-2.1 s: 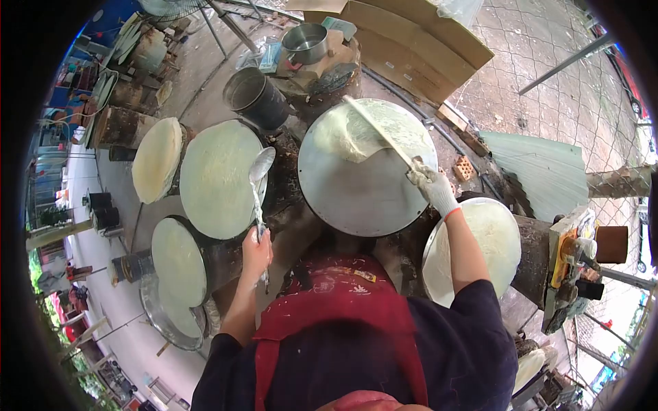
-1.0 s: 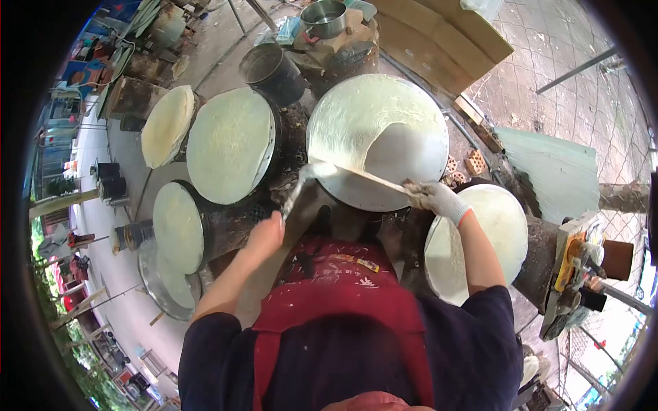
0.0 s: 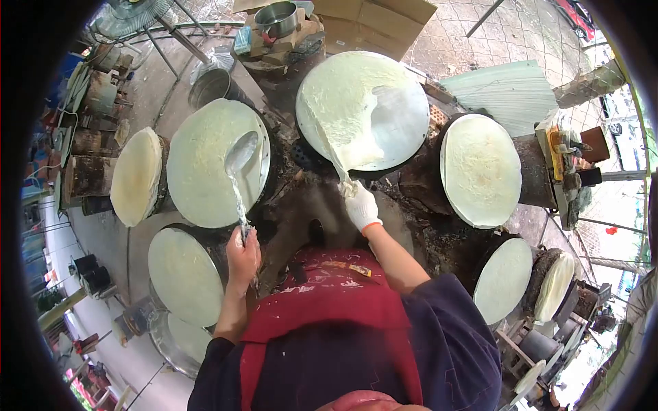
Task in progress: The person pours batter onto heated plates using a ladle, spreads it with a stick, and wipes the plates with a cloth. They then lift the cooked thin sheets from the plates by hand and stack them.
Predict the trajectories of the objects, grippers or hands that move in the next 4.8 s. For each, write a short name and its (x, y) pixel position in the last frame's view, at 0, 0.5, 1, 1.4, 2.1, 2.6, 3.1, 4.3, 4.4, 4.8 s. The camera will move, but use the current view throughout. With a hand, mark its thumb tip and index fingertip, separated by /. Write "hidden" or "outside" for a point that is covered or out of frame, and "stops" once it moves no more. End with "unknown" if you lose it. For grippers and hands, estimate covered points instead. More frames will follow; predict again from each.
metal ladle: (235, 185) (280, 191) (290, 195) (296, 176) (297, 166) (316, 154) (366, 97) (273, 236) (263, 279) (248, 288)
long flat spreading stick: (329, 146) (383, 137) (412, 113) (408, 97) (416, 129) (416, 116) (411, 138) (432, 129) (428, 132) (476, 62)
thin round pale sheet: (481, 171) (481, 171) (481, 171) (481, 171) (481, 171) (481, 171) (481, 171) (481, 171) (476, 181) (524, 159)
left hand: (254, 229)/(256, 237) (300, 235)/(304, 241) (315, 237)/(317, 245) (317, 226)/(319, 234) (317, 216)/(317, 225) (333, 203)/(334, 212) (369, 116)/(367, 124) (267, 277)/(283, 278) (265, 312)/(281, 313) (260, 316)/(274, 314)
right hand: (354, 183)/(354, 187) (403, 179)/(406, 184) (428, 157)/(428, 163) (428, 136)/(432, 133) (426, 180)/(422, 170) (430, 168)/(425, 161) (432, 184)/(427, 175) (437, 176)/(452, 163) (446, 179)/(456, 172) (513, 121)/(511, 118)

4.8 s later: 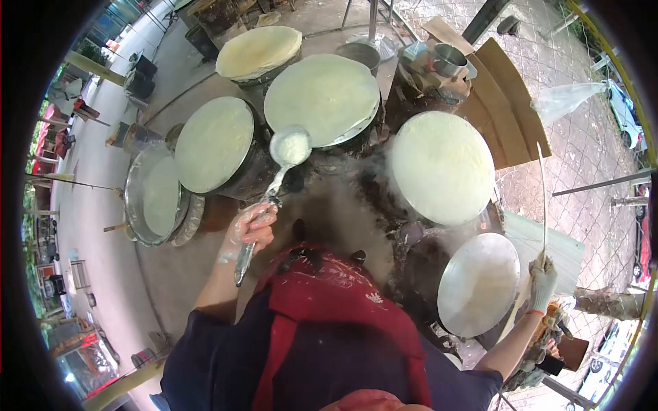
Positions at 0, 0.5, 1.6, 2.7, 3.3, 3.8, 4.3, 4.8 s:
metal ladle: (280, 177) (180, 165) (163, 147) (148, 189) (140, 200) (161, 198) (164, 222) (118, 234)
long flat spreading stick: (544, 200) (331, 43) (305, 58) (201, 47) (204, 82) (181, 160) (184, 223) (153, 243)
thin round pale sheet: (517, 306) (421, 67) (334, 119) (249, 16) (256, 51) stops
thin round pale sheet: (322, 100) (322, 100) (330, 115) (241, 15) (248, 50) hidden hidden hidden
left hand: (261, 203)/(273, 212) (175, 192)/(182, 192) (153, 171)/(160, 164) (151, 206)/(155, 201) (140, 215)/(143, 218) (156, 209)/(158, 209) (163, 231)/(165, 240) (121, 249)/(121, 250)
right hand: (536, 259)/(536, 257) (347, 60)/(354, 54) (335, 60)/(338, 55) (241, 22)/(236, 20) (230, 68)/(231, 61) (184, 188)/(189, 175) (191, 250)/(197, 239) (174, 278)/(176, 265)

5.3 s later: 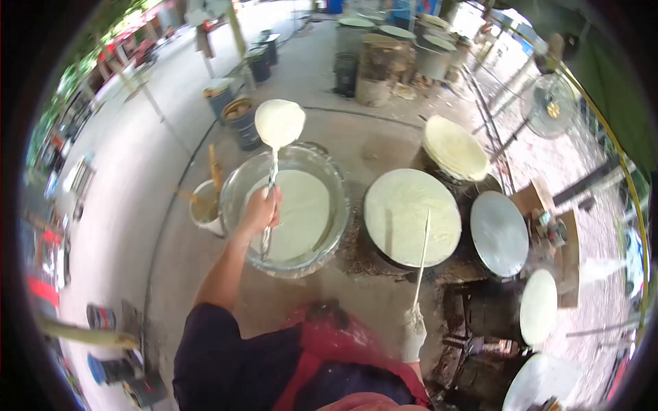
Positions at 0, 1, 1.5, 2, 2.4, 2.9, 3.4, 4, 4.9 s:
metal ladle: (275, 159) (534, 232) (514, 182) (489, 192) (486, 200) (488, 212) (481, 222) (487, 216) (465, 201)
long flat spreading stick: (423, 259) (532, 246) (527, 231) (522, 232) (521, 223) (506, 229) (511, 228) (507, 225) (486, 232)
left hand: (281, 186)/(284, 199) (533, 237)/(529, 243) (511, 208)/(506, 208) (488, 218)/(485, 224) (490, 226)/(487, 233) (493, 238)/(492, 246) (485, 246)/(484, 254) (483, 236)/(478, 234) (461, 233)/(457, 237)
right hand: (411, 315)/(418, 304) (524, 277)/(523, 276) (524, 258)/(521, 262) (518, 257)/(515, 257) (524, 251)/(521, 250) (518, 252)/(515, 248) (529, 244)/(525, 239) (524, 244)/(520, 240) (475, 253)/(471, 252)

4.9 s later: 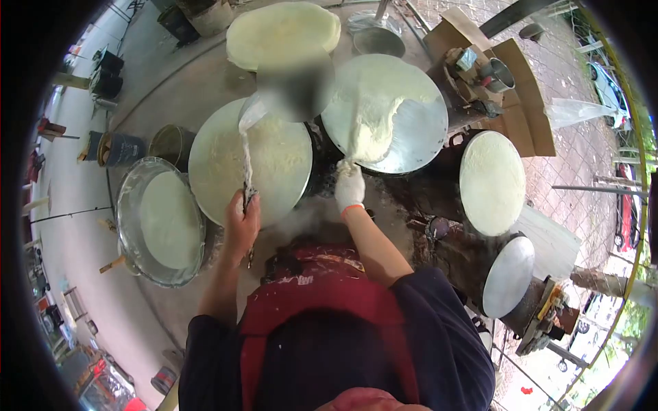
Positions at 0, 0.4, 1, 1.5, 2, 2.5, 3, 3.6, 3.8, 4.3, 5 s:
metal ladle: (246, 144) (249, 165) (332, 158) (339, 154) (381, 132) (419, 108) (402, 131) (531, 248) (540, 297) (536, 284) (544, 233)
long flat spreading stick: (354, 125) (349, 151) (431, 125) (426, 91) (444, 134) (444, 144) (413, 138) (503, 272) (507, 322) (513, 310) (522, 304)
left hand: (257, 197)/(258, 204) (265, 211)/(267, 222) (350, 211)/(351, 220) (359, 207)/(360, 217) (391, 176)/(386, 186) (420, 123)/(415, 130) (401, 135)/(399, 140) (520, 243)/(518, 256) (535, 291)/(531, 299) (524, 291)/(522, 286) (530, 244)/(528, 246)
right hand: (345, 164)/(343, 163) (371, 184)/(374, 190) (440, 165)/(442, 171) (452, 120)/(458, 116) (455, 172)/(447, 173) (450, 189)/(445, 182) (418, 186)/(410, 184) (473, 303)/(476, 296) (479, 336)/(482, 332) (494, 315)/(493, 315) (502, 317)/(503, 314)

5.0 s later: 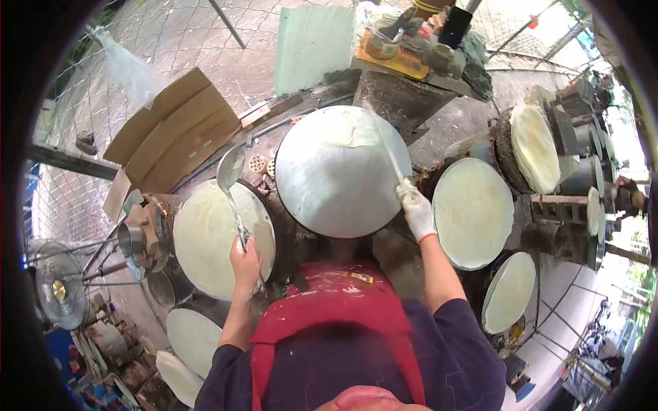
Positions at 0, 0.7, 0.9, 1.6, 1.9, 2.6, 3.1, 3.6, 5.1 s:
metal ladle: (231, 200) (249, 225) (255, 230) (275, 193) (310, 240) (228, 265) (258, 278) (300, 273) (324, 209)
long flat spreading stick: (385, 144) (341, 165) (350, 150) (343, 143) (356, 208) (341, 207) (375, 182) (389, 188) (392, 180)
left hand: (251, 236)/(254, 242) (275, 254)/(279, 261) (280, 257)/(283, 264) (285, 229)/(278, 233) (313, 283)/(305, 285) (250, 301)/(253, 305) (285, 307)/(290, 311) (325, 301)/(329, 305) (338, 229)/(340, 239)
right hand: (399, 193)/(397, 187) (394, 180)/(387, 176) (392, 166)/(384, 165) (395, 161)/(386, 160) (408, 204)/(399, 204) (346, 245)/(347, 246) (390, 231)/(389, 234) (407, 224)/(408, 222) (418, 218)/(413, 218)

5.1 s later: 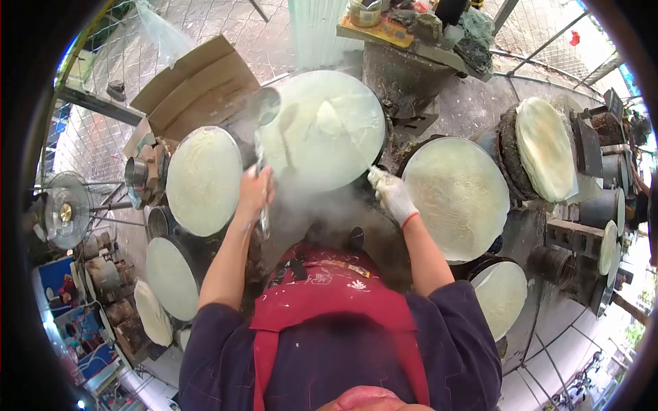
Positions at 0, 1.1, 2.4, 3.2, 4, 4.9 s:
metal ladle: (259, 144) (243, 152) (465, 210) (461, 250) (418, 230) (324, 242)
long flat spreading stick: (350, 137) (296, 186) (536, 362) (504, 268) (569, 299) (610, 182)
thin round pale sheet: (455, 198) (455, 198) (509, 309) (501, 322) (537, 343) (564, 136)
thin round pale sheet: (500, 298) (500, 298) (500, 298) hidden (531, 332) (549, 123)
left hand: (270, 165)/(271, 175) (218, 174)/(228, 182) (434, 217)/(440, 230) (430, 266)/(437, 275) (385, 246)/(397, 255) (309, 277)/(325, 274)
right hand: (375, 181)/(369, 181) (324, 230)/(321, 228) (508, 351)/(512, 351) (472, 315)/(490, 316) (555, 348)/(561, 343) (588, 179)/(587, 181)

